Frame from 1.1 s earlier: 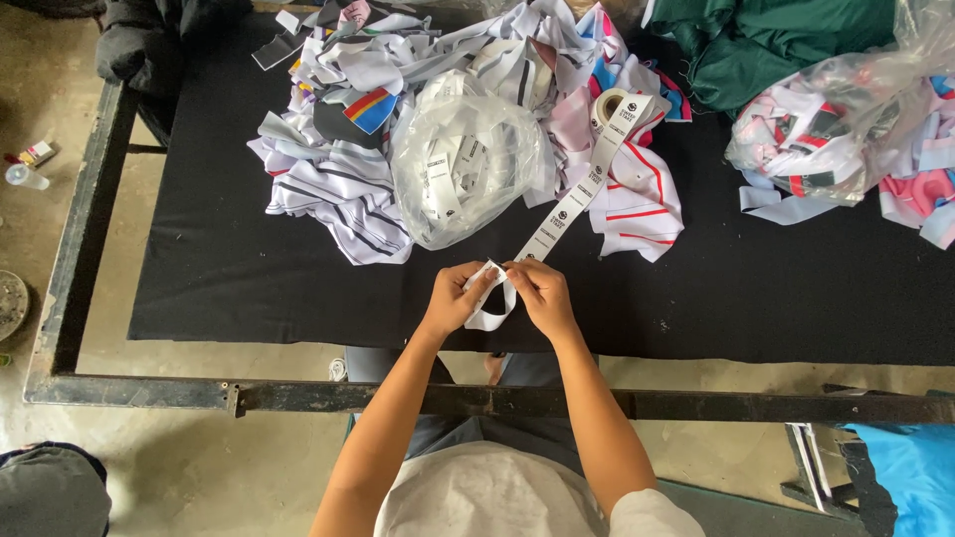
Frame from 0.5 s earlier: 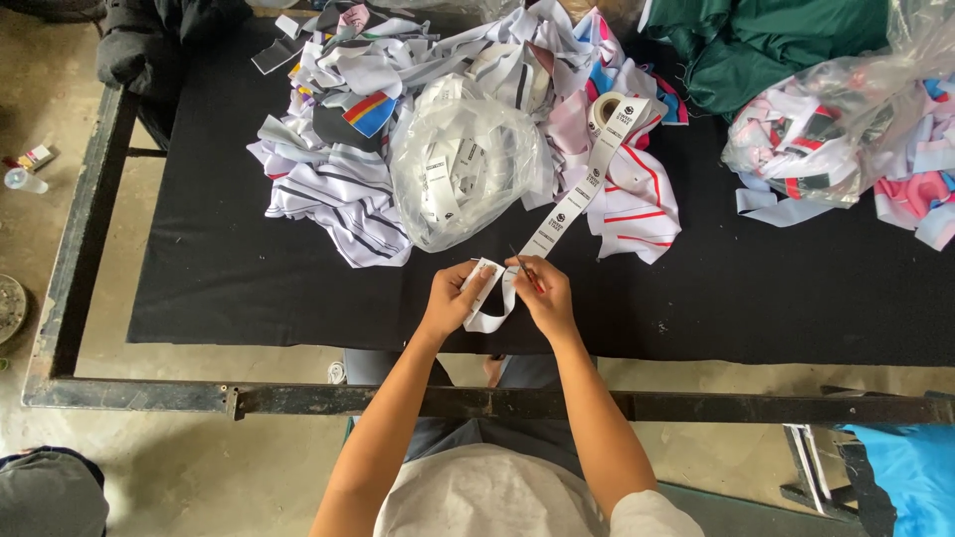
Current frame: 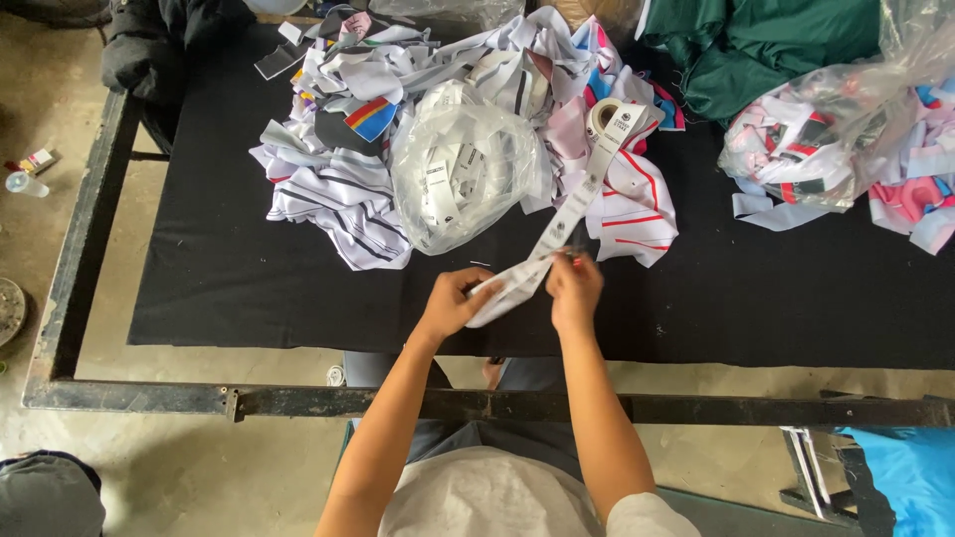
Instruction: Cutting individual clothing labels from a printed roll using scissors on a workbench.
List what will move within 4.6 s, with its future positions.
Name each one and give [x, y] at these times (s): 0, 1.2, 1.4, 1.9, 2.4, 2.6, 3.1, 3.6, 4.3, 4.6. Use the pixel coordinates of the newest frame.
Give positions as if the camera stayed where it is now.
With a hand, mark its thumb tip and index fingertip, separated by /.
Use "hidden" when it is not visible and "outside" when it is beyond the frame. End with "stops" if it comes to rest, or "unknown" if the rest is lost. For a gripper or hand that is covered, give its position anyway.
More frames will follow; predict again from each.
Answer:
white printed label strip: [534, 265] [508, 313] [493, 327] [503, 278] [515, 270] [510, 279] [522, 278] [518, 299] [490, 277] [490, 275]
roll of printed labels: [607, 118] [607, 118] [607, 118] [608, 111] [567, 119] [552, 116] [551, 122] [551, 122] [543, 128] [546, 109]
small thread snips: [569, 257] [619, 260] [551, 242] [585, 112] [565, 168] [557, 191] [537, 249] [548, 284] [560, 146] [562, 105]
left hand: [498, 283]/[500, 283] [451, 264]/[461, 260] [476, 274]/[459, 244] [474, 282]/[479, 269] [491, 280]/[494, 274] [490, 291]/[490, 284] [548, 352]/[548, 324] [472, 263]/[492, 274] [499, 283]/[495, 274] [490, 281]/[490, 266]
right hand: [553, 256]/[556, 255] [600, 261]/[603, 262] [542, 244]/[546, 235] [579, 120]/[598, 122] [568, 100]/[569, 109] [563, 108]/[573, 120] [513, 260]/[527, 252] [523, 310]/[536, 314] [555, 142]/[565, 129] [559, 118]/[556, 111]

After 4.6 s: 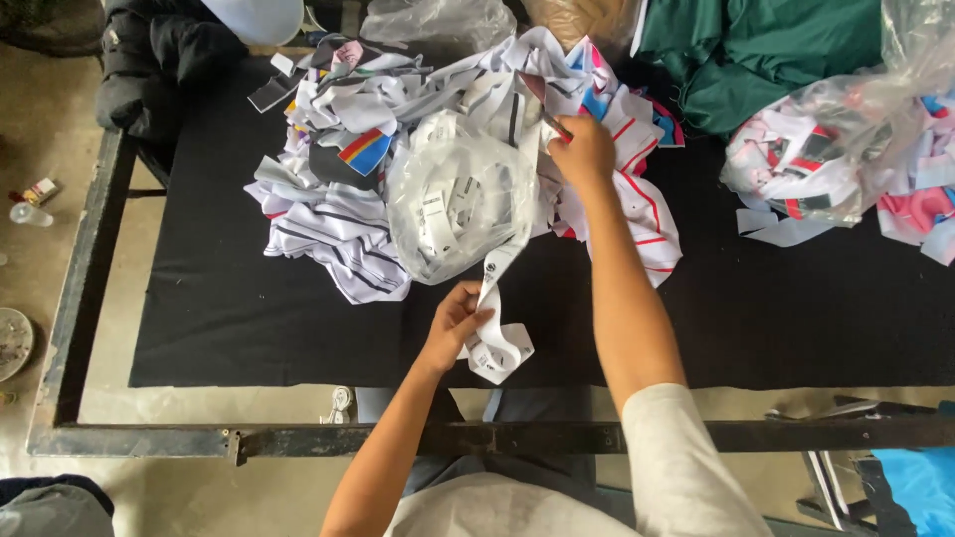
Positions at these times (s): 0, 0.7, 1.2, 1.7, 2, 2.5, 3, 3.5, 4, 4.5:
white printed label strip: [489, 306] [510, 307] [502, 308] [511, 317] [504, 315] [492, 312] [516, 317] [546, 285] [535, 285] [559, 251]
small thread snips: [557, 128] hidden hidden hidden hidden [544, 282] [568, 290] [637, 272] [582, 250] [728, 245]
left hand: [489, 312]/[489, 297] [512, 335]/[505, 356] [509, 338]/[500, 356] [502, 358]/[486, 371] [502, 347]/[484, 364] [498, 323]/[498, 334] [513, 338]/[505, 321] [456, 305]/[441, 296] [547, 313]/[529, 280] [398, 276]/[403, 262]
right hand: [554, 141]/[551, 135] [534, 218]/[540, 226] [562, 140]/[579, 151] [551, 97]/[584, 104] [561, 108]/[580, 116] [533, 289]/[529, 284] [537, 292]/[534, 299] [665, 235]/[657, 231] [554, 256]/[566, 269] [731, 227]/[739, 220]

